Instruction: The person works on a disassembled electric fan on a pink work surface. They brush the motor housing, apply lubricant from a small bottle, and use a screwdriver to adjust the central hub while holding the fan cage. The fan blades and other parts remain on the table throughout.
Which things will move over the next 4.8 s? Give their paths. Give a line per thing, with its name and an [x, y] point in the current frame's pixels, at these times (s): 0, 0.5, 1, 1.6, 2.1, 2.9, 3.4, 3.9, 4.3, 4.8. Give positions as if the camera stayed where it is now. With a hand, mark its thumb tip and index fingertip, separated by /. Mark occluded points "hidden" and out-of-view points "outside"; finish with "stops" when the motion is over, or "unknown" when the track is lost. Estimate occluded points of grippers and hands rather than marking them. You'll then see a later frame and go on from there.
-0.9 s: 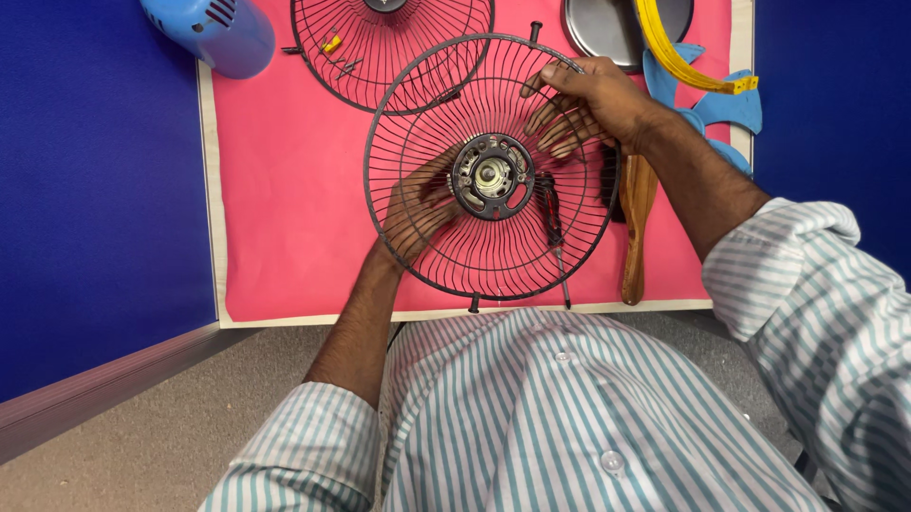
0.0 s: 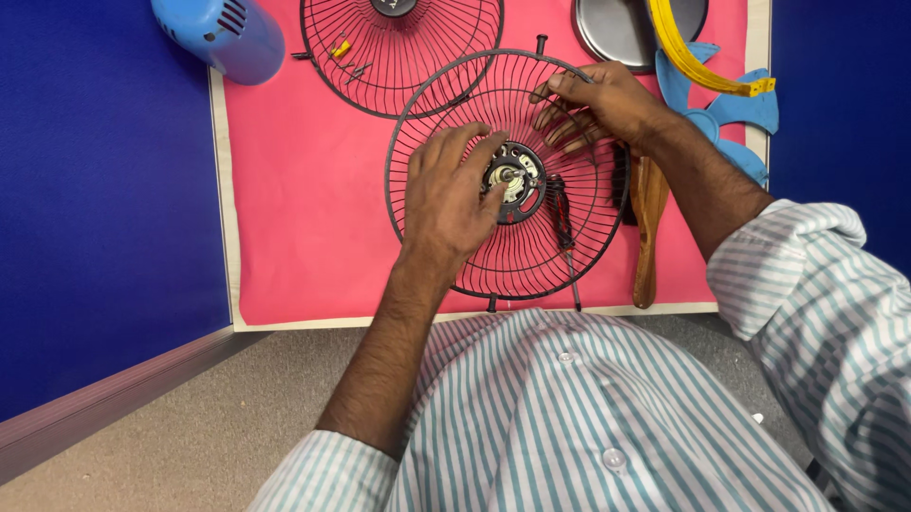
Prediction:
left hand: [505, 187]/[496, 133] [524, 188]/[511, 169] [519, 175]/[510, 160] [520, 178]/[511, 162] [518, 177]/[509, 163] [512, 171]/[504, 159] stops
right hand: [555, 80]/[544, 102] [554, 84]/[543, 99] [560, 82]/[549, 100] [556, 85]/[550, 109] [560, 88]/[564, 90] [653, 153]/[644, 137] [626, 178]/[624, 162] [602, 155]/[603, 155] [678, 122]/[666, 122] [590, 147]/[584, 170]

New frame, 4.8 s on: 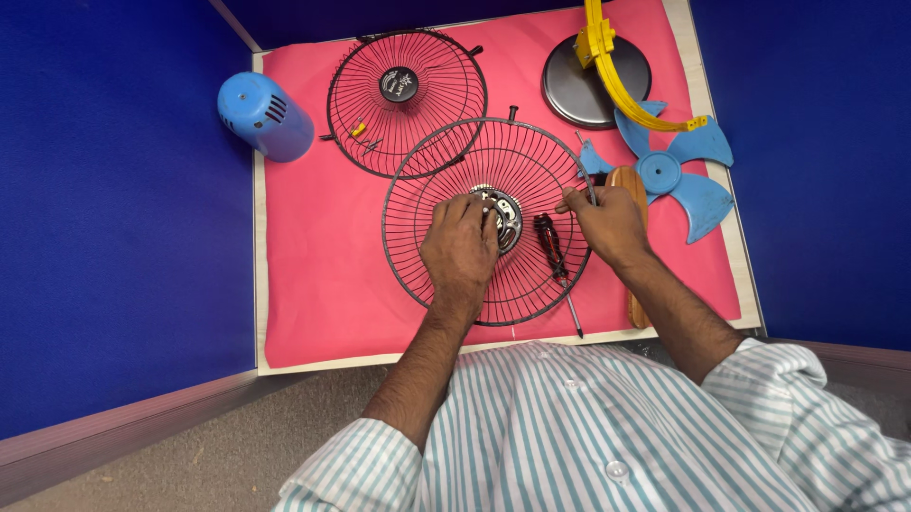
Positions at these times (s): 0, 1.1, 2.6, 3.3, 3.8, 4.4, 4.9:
right hand: [565, 189]/[562, 210] [571, 187]/[562, 208] [503, 238]/[499, 207] [504, 236]/[511, 213] [506, 239]/[514, 216] [508, 236]/[515, 215] [502, 237]/[506, 215]

